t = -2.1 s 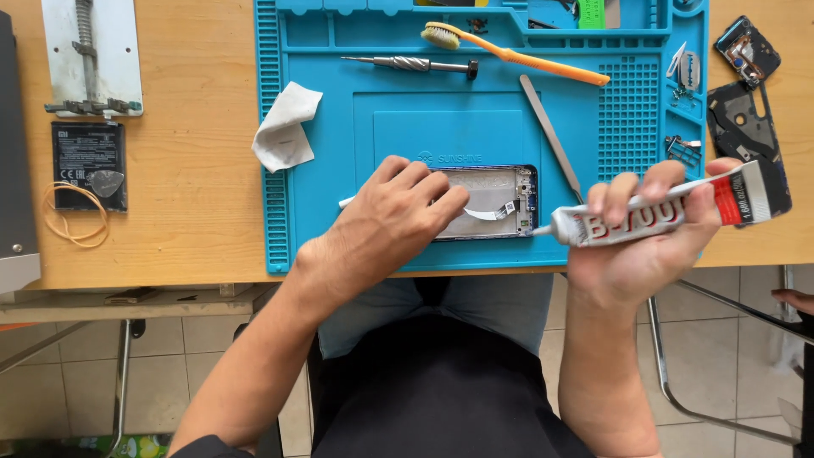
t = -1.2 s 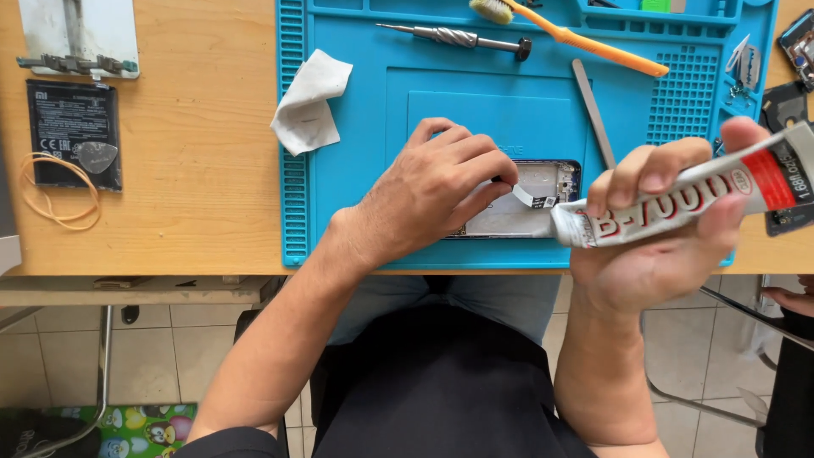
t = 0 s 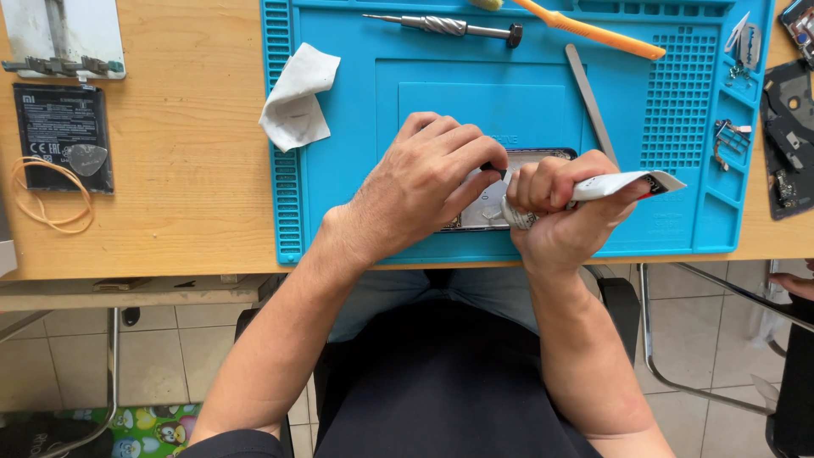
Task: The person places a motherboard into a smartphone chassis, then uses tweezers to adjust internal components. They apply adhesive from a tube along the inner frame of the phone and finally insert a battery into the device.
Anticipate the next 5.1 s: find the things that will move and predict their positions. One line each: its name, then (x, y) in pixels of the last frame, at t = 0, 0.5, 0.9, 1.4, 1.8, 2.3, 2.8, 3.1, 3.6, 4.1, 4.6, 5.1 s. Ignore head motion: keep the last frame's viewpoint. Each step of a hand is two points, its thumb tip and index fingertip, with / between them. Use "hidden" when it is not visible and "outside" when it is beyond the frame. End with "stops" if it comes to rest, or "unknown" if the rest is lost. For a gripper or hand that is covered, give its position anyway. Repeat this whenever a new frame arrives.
B-7000 glue tube: (594, 188) (607, 185) (626, 181) (640, 186) (657, 184) (631, 190) (760, 208) (802, 239) (723, 279) (715, 325) (718, 343) (710, 336)
small white glue cap: hidden hidden hidden hidden hidden hidden hidden hidden (382, 204) (530, 328) (586, 359) (582, 346)
black flex cable with white label: (500, 174) (510, 181) (515, 185) (516, 183) (516, 182) (516, 183) (517, 182) (510, 203) stops
left hand: (495, 168)/(493, 170) (493, 169)/(494, 168) (496, 169)/(494, 170) (496, 167)/(495, 167) (496, 167)/(495, 167) (495, 169)/(495, 168) (491, 167)/(500, 159) (463, 182)/(473, 162) (382, 202)/(370, 199) (522, 324)/(522, 303) (586, 367)/(585, 337) (582, 351)/(582, 322)
right hand: (639, 189)/(556, 201) (653, 180)/(568, 202) (679, 179)/(590, 198) (698, 182)/(609, 196) (714, 184)/(622, 191) (694, 189)/(592, 208) outside/(800, 189) outside (713, 305)/(744, 249) (682, 343)/(729, 293) (681, 369)/(735, 312) (646, 359)/(714, 313)

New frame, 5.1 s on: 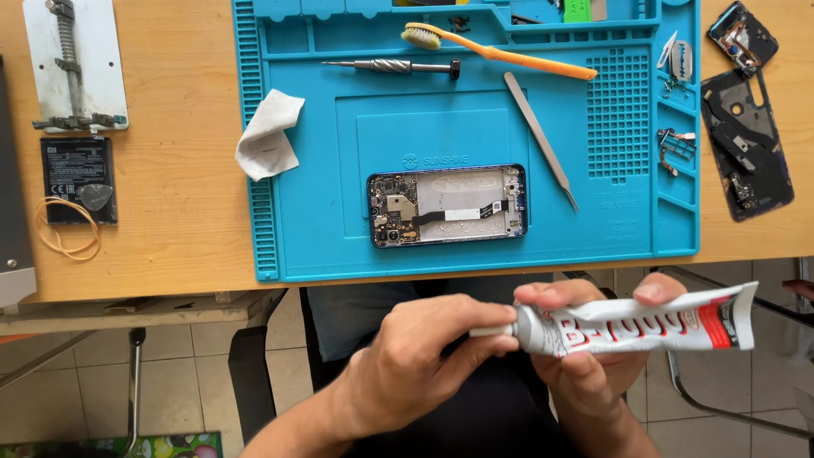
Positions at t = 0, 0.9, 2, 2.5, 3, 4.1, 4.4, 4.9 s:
B-7000 glue tube: (636, 326) (603, 301) (576, 302) hidden hidden hidden hidden hidden
small white glue cap: (491, 331) (486, 310) hidden hidden hidden hidden hidden hidden
black phone battery: (79, 181) (79, 181) (79, 181) (79, 181) (79, 181) (79, 181) (79, 181) (81, 152)
black flex cable with white label: (462, 214) (462, 214) (462, 214) (462, 214) (462, 214) (502, 209) (526, 201) (542, 203)
orange rubber bands: (67, 229) (67, 229) (67, 229) (67, 229) (67, 229) (67, 229) (80, 219) (105, 199)
gray plastic pry pick: (95, 196) (95, 196) (95, 196) (95, 196) (95, 196) (95, 196) (125, 184) (175, 164)
left hand: (506, 340)/(505, 314) (492, 322)/(489, 305) (519, 328)/(528, 317) (99, 205)/(74, 185) (320, 233)/(308, 207) (373, 242)/(364, 212) (109, 185)/(78, 161) (106, 146)/(43, 114)
right hand: (578, 350)/(642, 304) (576, 321)/(589, 291) (575, 311)/(555, 299) unknown

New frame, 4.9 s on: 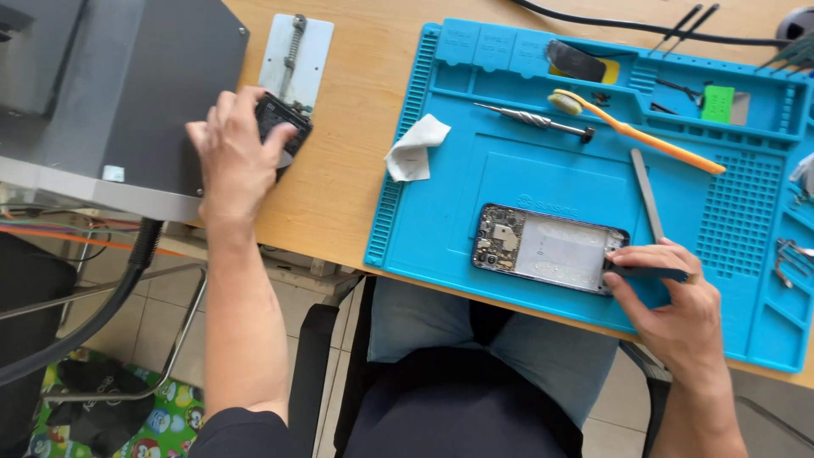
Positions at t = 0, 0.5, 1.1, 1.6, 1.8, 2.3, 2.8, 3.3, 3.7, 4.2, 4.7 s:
black phone battery: (280, 127) (375, 158) (391, 210) (502, 240) (551, 246) (565, 251) (566, 251) (569, 251) (565, 253) stops
black flex cable with white label: (651, 271) (659, 271) (660, 274) (664, 275) (660, 275) (659, 276) (659, 275) (662, 276) (659, 281) (557, 269) (557, 269)
orange rubber bands: (297, 164) (327, 155) (348, 157) stops
gray plastic pry pick: (349, 152) (396, 147) (396, 190) (513, 224) (569, 233) (583, 239) stops
left hand: (295, 127)/(266, 94) (352, 166)/(323, 122) (387, 240)/(383, 184) (493, 267)/(489, 228) (541, 271)/(545, 233) (556, 278)/(561, 237) (557, 281)/(561, 237) (550, 287)/(559, 228) (529, 312)/(552, 269) (528, 312)/(567, 273) (511, 303)/(560, 275)
right hand: (606, 278)/(617, 260) (610, 278)/(621, 262) (610, 276)/(623, 261) (611, 275)/(623, 262) (611, 275)/(624, 262) (611, 277)/(625, 262) (612, 275)/(625, 262) (611, 275)/(623, 263) (609, 277)/(621, 264) (570, 314)/(577, 271) (577, 331)/(571, 272)

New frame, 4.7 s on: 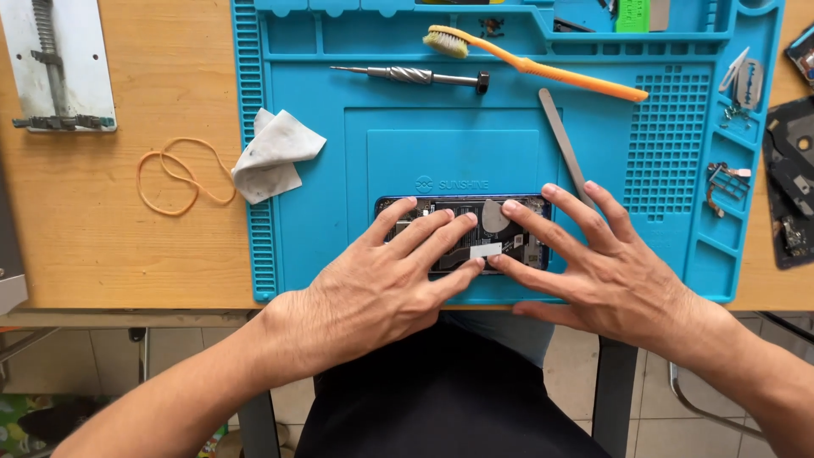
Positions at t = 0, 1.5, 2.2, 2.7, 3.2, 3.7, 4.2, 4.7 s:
left hand: (433, 300)/(477, 261) (436, 287)/(477, 253) (432, 311)/(456, 259) (419, 300)/(426, 254) (421, 301)/(427, 256) (417, 300)/(426, 251) (422, 293)/(405, 238) (411, 282)/(387, 227)
right hand: (511, 309)/(489, 254) (509, 308)/(484, 256) (508, 320)/(485, 260) (489, 304)/(483, 245) (487, 302)/(483, 244) (479, 291)/(479, 229) (436, 259)/(420, 212) (433, 259)/(423, 210)

